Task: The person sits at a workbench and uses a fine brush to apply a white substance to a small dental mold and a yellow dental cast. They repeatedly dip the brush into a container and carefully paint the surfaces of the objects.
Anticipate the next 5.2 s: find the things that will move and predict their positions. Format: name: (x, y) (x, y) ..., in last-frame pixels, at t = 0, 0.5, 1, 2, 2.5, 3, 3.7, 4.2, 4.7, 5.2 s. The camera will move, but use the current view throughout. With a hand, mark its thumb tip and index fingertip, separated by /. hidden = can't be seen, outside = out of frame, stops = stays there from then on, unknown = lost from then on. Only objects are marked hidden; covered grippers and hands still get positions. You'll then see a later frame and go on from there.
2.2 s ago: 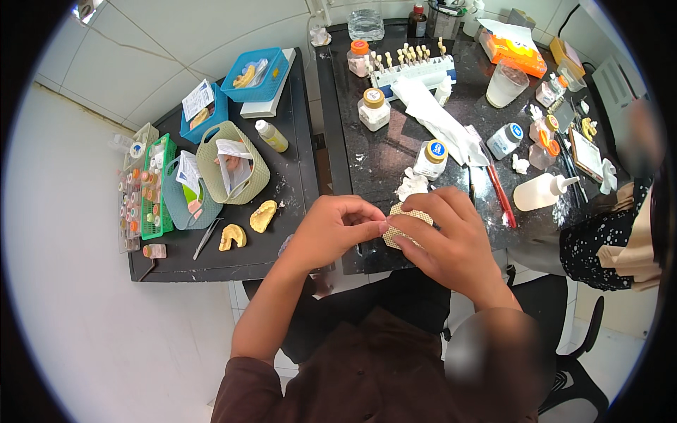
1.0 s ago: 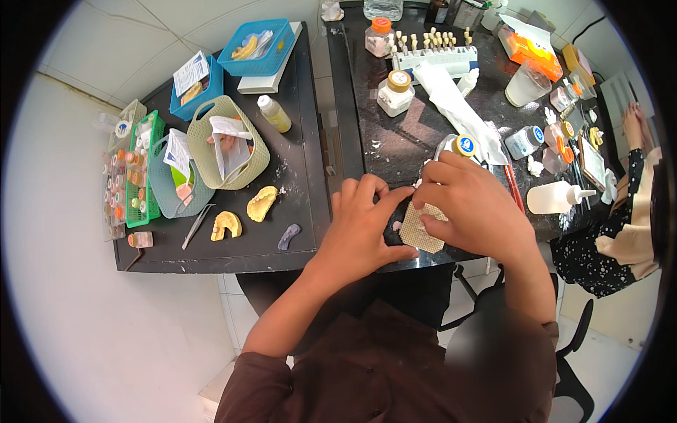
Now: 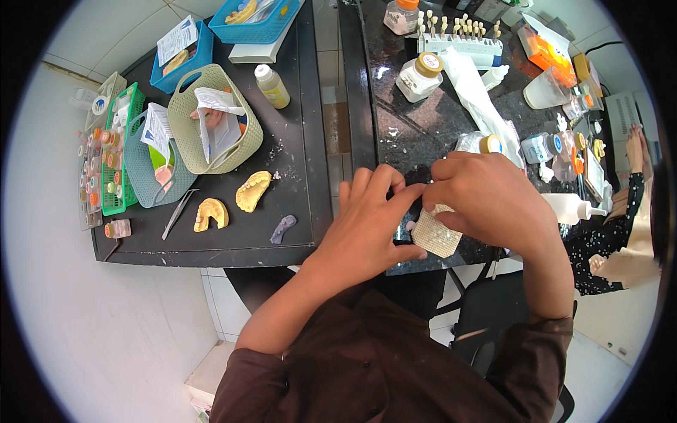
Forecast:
left hand: (416, 254)/(421, 194) (416, 255)/(420, 196) (309, 262)/(289, 249) (338, 322)/(341, 315) (355, 299)/(357, 294) (360, 288)/(363, 283) (368, 288)/(371, 274) (264, 264)/(255, 249) (222, 220)/(199, 215) (226, 225)/(212, 220)
right hand: (446, 216)/(441, 205) (454, 219)/(441, 200) (472, 292)/(488, 274) (356, 387)/(348, 372) (351, 375)/(344, 362) (345, 361)/(338, 349) (340, 361)/(332, 353) (324, 355)/(318, 345) (336, 350)/(330, 340) (265, 303)/(252, 292)

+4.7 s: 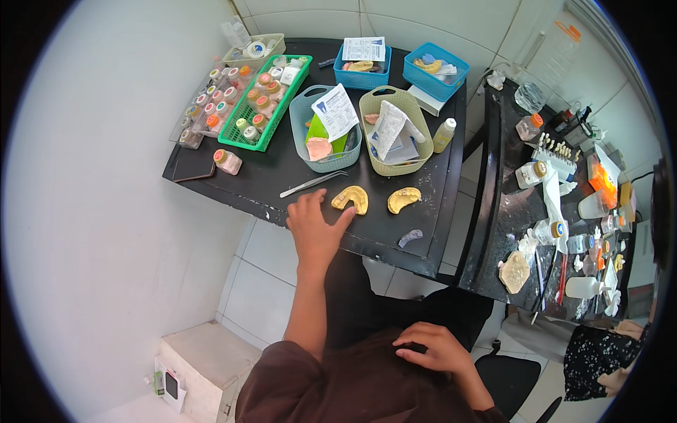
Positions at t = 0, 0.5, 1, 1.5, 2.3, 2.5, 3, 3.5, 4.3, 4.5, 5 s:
yellow horseshoe-shaped dental cast: (351, 198) (356, 205) (352, 218) (354, 223) (376, 260) (404, 285) (433, 300) (419, 299) (440, 311) (443, 310) (440, 306)
fine black-handled brush: (546, 286) (546, 286) (546, 286) (546, 286) (546, 286) (541, 279) (545, 320) (529, 299) (562, 321) (529, 310) (521, 302)
white squeeze bottle with nozzle: (583, 287) (583, 287) (583, 287) (583, 287) (583, 287) (583, 287) (583, 287) (583, 287) (545, 324) (518, 328) (514, 324)
left hand: (349, 210)/(329, 195) (349, 215)/(338, 205) (351, 234)/(341, 218) (353, 240)/(341, 224) (354, 254)/(354, 238) (381, 276)/(386, 261) (416, 289)/(420, 277) (404, 288)/(409, 277) (429, 301)/(431, 289) stops
right hand: (399, 354)/(397, 344) (375, 287)/(372, 273) (365, 227)/(366, 213) (365, 234)/(366, 228) (544, 278)/(556, 270) (542, 274)/(552, 264) (544, 313)/(540, 306) (545, 290)/(538, 290) (529, 326)/(550, 331) (499, 332)/(521, 331) (495, 327)/(520, 326)

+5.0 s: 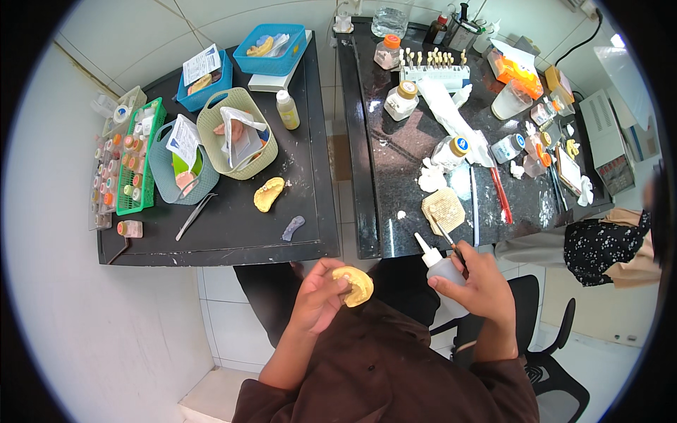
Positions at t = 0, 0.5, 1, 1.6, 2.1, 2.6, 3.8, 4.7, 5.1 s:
yellow horseshoe-shaped dental cast: (354, 284) (355, 285) (368, 293) (369, 296) (366, 292) (364, 293) (357, 291) stops
fine black-handled brush: (453, 245) (491, 250) (547, 203) (485, 265) (482, 273) (489, 285) (480, 213) (461, 292) (477, 296)
white squeeze bottle with nozzle: (445, 278) (466, 274) (513, 199) stops
left hand: (342, 280)/(341, 266) (342, 280)/(340, 265) (356, 289)/(355, 274) (358, 293)/(356, 279) (357, 288)/(353, 273) (355, 288)/(351, 275) (349, 288)/(345, 274) (360, 302)/(341, 288) (356, 300)/(336, 288)
right hand: (432, 283)/(465, 270) (457, 279)/(492, 262) (510, 203)/(529, 205) (466, 251)/(477, 254) (464, 274)/(459, 265) (486, 303)/(498, 246) (462, 203)/(461, 196) (434, 265)/(447, 267) (433, 273)/(444, 274)

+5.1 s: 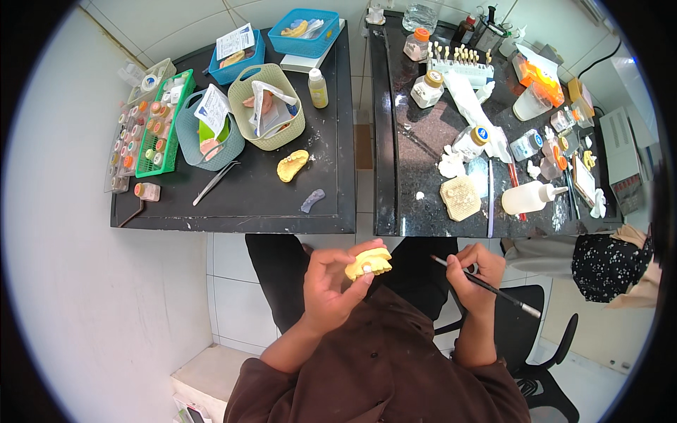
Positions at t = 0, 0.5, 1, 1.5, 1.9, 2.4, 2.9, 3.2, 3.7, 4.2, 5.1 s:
yellow horseshoe-shaped dental cast: (369, 263) (377, 273) (388, 292) (387, 296) (386, 298) (387, 300) (386, 305) (386, 305) (388, 303) (388, 292) (388, 290)
fine black-handled brush: (487, 286) (467, 324) (447, 341) (446, 346) (443, 349) (445, 355) stops
white dental crown: (367, 269) (376, 281) (390, 300) (390, 304) (389, 305) (387, 310) (385, 316) (385, 318) (386, 319) hidden hidden
left hand: (368, 276)/(350, 259) (379, 285)/(360, 271) (393, 305)/(374, 292) (393, 310)/(374, 298) (394, 307)/(376, 299) (391, 310)/(370, 305) (389, 315)/(355, 311) (391, 315)/(358, 314) (391, 313)/(369, 316) (389, 314)/(377, 313) (389, 310)/(376, 307)
right hand: (445, 259)/(457, 261) (431, 301)/(454, 301) (405, 324)/(432, 326) (404, 331)/(431, 333) (400, 331)/(428, 334) (402, 338)/(432, 339) (400, 339)/(430, 341) (401, 340)/(431, 342) (401, 339)/(428, 341) (397, 337)/(426, 339) (399, 333)/(429, 338)

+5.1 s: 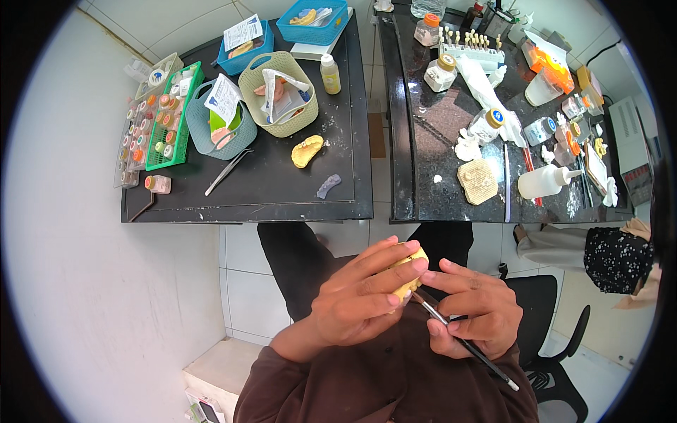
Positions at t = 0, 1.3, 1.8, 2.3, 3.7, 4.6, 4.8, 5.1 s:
yellow horseshoe-shaped dental cast: (410, 273) (401, 267) (397, 265) (400, 268) (399, 267) (400, 273) (399, 267) (292, 207)
fine black-handled brush: (465, 342) (456, 340) (453, 341) (460, 337) (439, 304) (442, 302) (456, 295) (477, 284)
white dental crown: hidden hidden hidden hidden (402, 266) (404, 273) (412, 277) (431, 278)
left hand: (410, 295)/(399, 290) (403, 292)/(399, 284) (402, 290)/(396, 282) (402, 290)/(394, 283) (394, 282)/(377, 260) (396, 287)/(381, 263) (390, 278)/(367, 255) (284, 210)/(265, 211)
right hand: (420, 319)/(453, 322) (413, 314)/(444, 321) (409, 315)/(441, 321) (415, 317)/(447, 319) (408, 283)/(414, 278) (404, 279)/(419, 282) (409, 282)/(431, 283) (427, 289)/(459, 278)

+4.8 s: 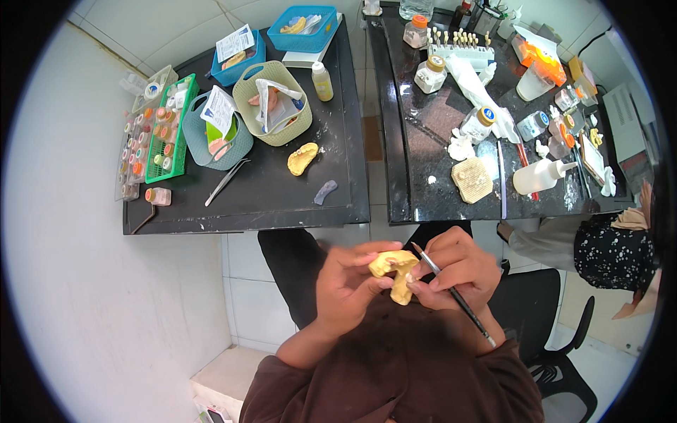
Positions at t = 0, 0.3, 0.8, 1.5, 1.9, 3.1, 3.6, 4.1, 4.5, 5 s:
yellow horseshoe-shaped dental cast: (395, 269) (290, 214) (255, 197) (255, 191) (265, 196) stops
fine black-handled brush: (454, 294) (474, 282) (468, 282) (496, 296) (497, 301) (509, 328) (480, 331) (478, 335) (484, 340) (529, 337)
white dental crown: (409, 278) (428, 278) (425, 271) (458, 267) (474, 264) (453, 284) (444, 277) (446, 279) (444, 280) (424, 303)
left hand: (388, 279)/(365, 258) (283, 217)/(264, 219) (251, 202)/(240, 200) (234, 201)/(223, 206) (386, 264)/(376, 249) (441, 287)/(430, 250) (433, 278)/(426, 245) (435, 278)/(429, 248) (434, 279)/(434, 247) (422, 299)/(436, 254)
right hand: (407, 283)/(428, 283) (425, 289)/(455, 277) (425, 280)/(447, 277) (463, 274)/(481, 275) (468, 268)/(488, 280) (477, 313)/(492, 310) (451, 303)/(486, 314) (451, 306)/(482, 318) (457, 316)/(487, 321) (483, 359)/(491, 335)

